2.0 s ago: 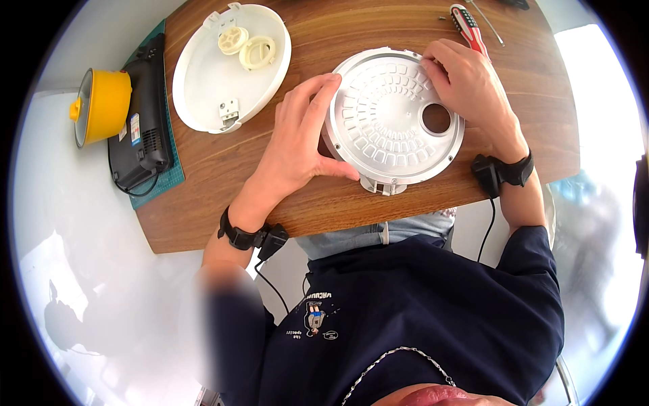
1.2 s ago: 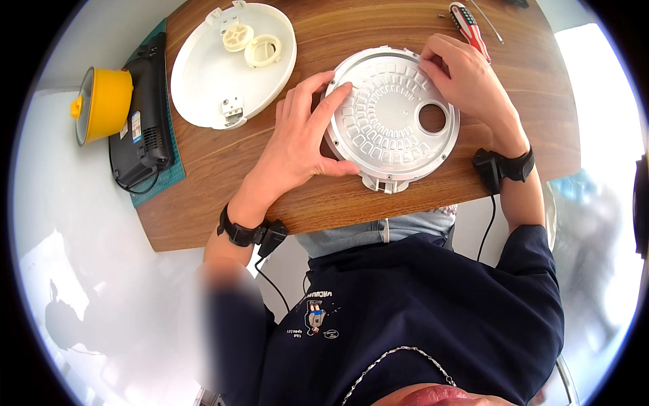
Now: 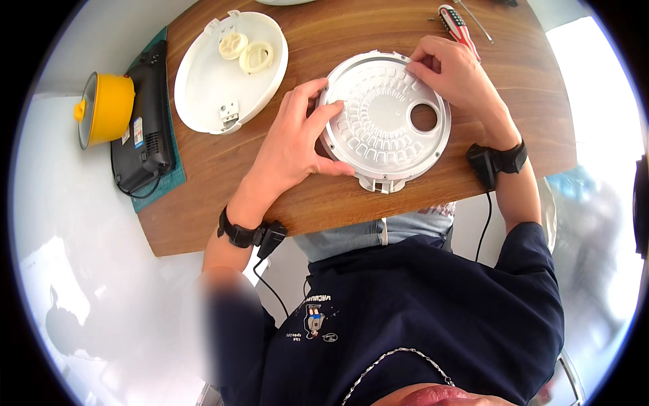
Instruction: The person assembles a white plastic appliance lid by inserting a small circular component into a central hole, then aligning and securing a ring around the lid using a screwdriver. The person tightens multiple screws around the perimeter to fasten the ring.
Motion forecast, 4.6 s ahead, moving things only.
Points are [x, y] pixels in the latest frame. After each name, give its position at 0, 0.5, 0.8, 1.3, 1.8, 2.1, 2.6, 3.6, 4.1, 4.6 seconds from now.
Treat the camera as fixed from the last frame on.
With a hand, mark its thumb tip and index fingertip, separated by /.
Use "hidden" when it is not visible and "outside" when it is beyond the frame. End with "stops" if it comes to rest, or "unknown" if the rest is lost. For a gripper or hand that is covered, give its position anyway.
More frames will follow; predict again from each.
stars-and-stripes screwdriver: [459, 31] [459, 31] [459, 31] [458, 34] [458, 36] [471, 43] [528, 44] [520, 38] [519, 37] outside
small metal screw: [431, 19] [431, 19] [431, 19] hidden hidden hidden hidden hidden hidden [428, 42]
left hand: [354, 171]/[339, 107] [355, 174]/[337, 107] [356, 174]/[339, 105] [316, 159]/[288, 86] [277, 132]/[281, 93] [297, 91]/[307, 71] [437, 15]/[425, 6] [431, 21]/[414, 17] [455, 23]/[446, 14] [421, 38]/[418, 32]
right hand: [412, 66]/[421, 63] [441, 20]/[442, 13] [440, 4]/outside [433, 14]/[433, 9] [442, 9]/[446, 3] [432, 18]/[442, 7] [530, 28]/[517, 19] [528, 29]/[516, 23] [529, 31]/[520, 25] unknown

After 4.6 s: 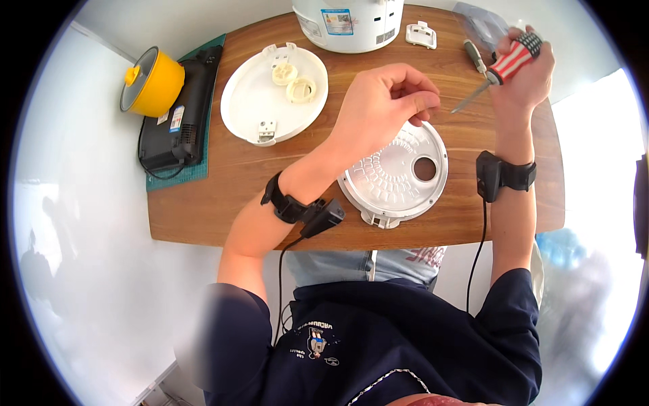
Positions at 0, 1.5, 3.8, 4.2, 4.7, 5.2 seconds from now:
stars-and-stripes screwdriver: [507, 65] [467, 58] hidden [467, 83] [445, 91] [447, 92]
small metal screw: [437, 108] hidden [418, 102] hidden hidden hidden
left hand: [433, 103]/[433, 98] [332, 91]/[331, 82] [415, 101]/[419, 103] [424, 108]/[426, 106] [415, 110]/[419, 113] [414, 112]/[418, 115]
right hand: [540, 47]/[524, 33] [508, 8]/[481, 7] unknown

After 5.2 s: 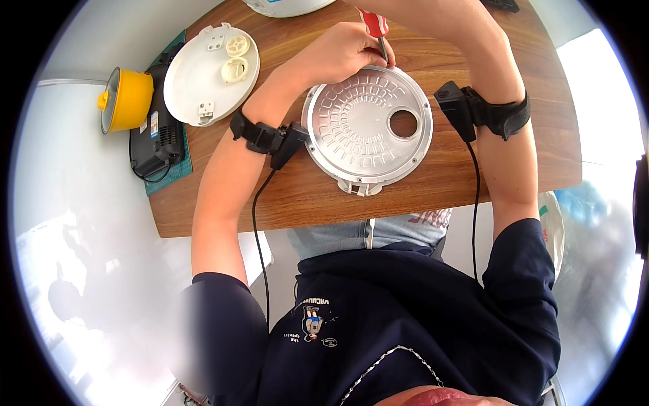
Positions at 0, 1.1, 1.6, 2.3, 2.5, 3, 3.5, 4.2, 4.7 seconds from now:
stars-and-stripes screwdriver: [376, 25] [374, 26] [376, 36] [378, 31] [376, 31] [374, 39] [379, 32] [376, 33] [374, 36]
left hand: [383, 61]/[389, 64] [379, 68]/[386, 65] [371, 68]/[379, 60] [375, 69]/[380, 62] [373, 70]/[378, 60] stops
right hand: outside outside [365, 4]/outside outside outside [369, 8]/outside outside outside outside

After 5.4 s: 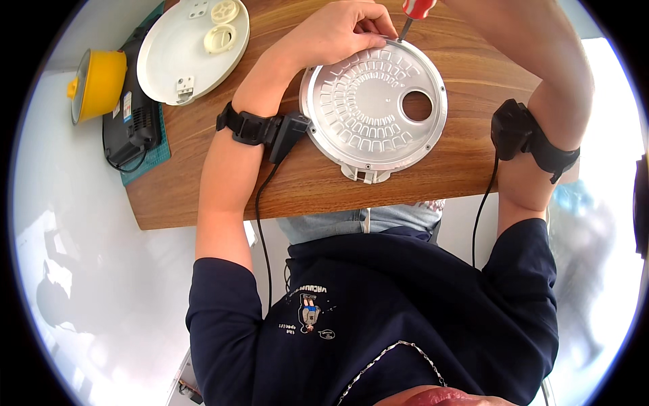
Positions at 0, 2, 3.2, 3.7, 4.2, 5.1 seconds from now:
grey-handled screwdriver: hidden outside outside outside outside [443, 47]
left hand: [385, 44]/[389, 35] [379, 42]/[387, 36] outside outside outside outside

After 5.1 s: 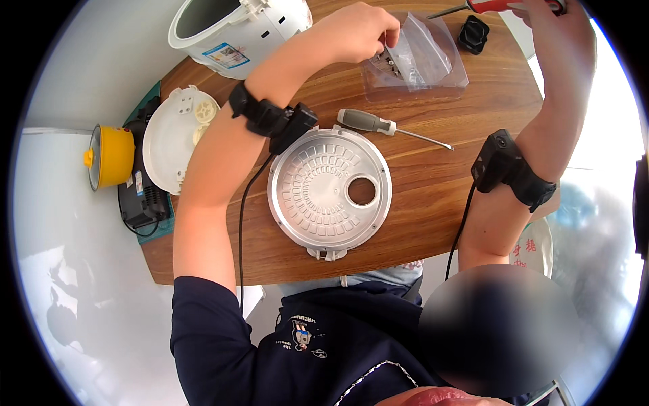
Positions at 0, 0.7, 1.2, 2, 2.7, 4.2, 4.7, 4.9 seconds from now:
round lid with embossed metal plate: [330, 191] [330, 191] [330, 191] [330, 191] [330, 191] [330, 191] [330, 203] [332, 207]
stars-and-stripes screwdriver: [491, 4] [434, 12] outside outside outside [225, 205] [214, 221] [209, 233]
small metal screw: hidden hidden [310, 57] [280, 61] [291, 59] [277, 207] [284, 215] [286, 214]
left hand: [379, 47]/[387, 43] [392, 43]/[393, 42] [297, 61]/[311, 57] [269, 68]/[279, 55] [282, 66]/[289, 57] [273, 206]/[272, 201] [280, 212]/[280, 205] [278, 216]/[277, 202]

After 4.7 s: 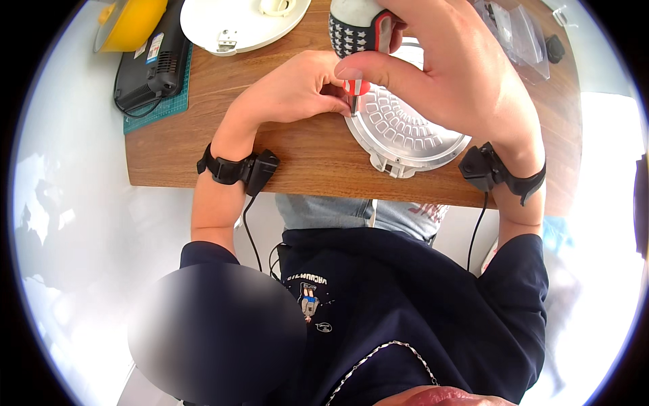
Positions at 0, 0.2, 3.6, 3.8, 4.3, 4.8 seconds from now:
round lid with embossed metal plate: [406, 120] [405, 126] [416, 110] [412, 112] [421, 113] [412, 118]
stars-and-stripes screwdriver: [357, 49] [354, 55] [336, 119] [327, 116] [343, 108] [347, 95]
small metal screw: [353, 114] [353, 114] [361, 108] [359, 108] [365, 108] [359, 110]
left hand: [350, 109]/[353, 101] [344, 112]/[346, 98] [356, 107]/[359, 98] [354, 105]/[358, 98] [359, 106]/[373, 95] [362, 116]/[357, 98]
right hand: [358, 62]/outside [349, 71]/outside [360, 125]/[343, 88] [360, 125]/[347, 89] [365, 112]/[353, 75] [368, 95]/[360, 63]

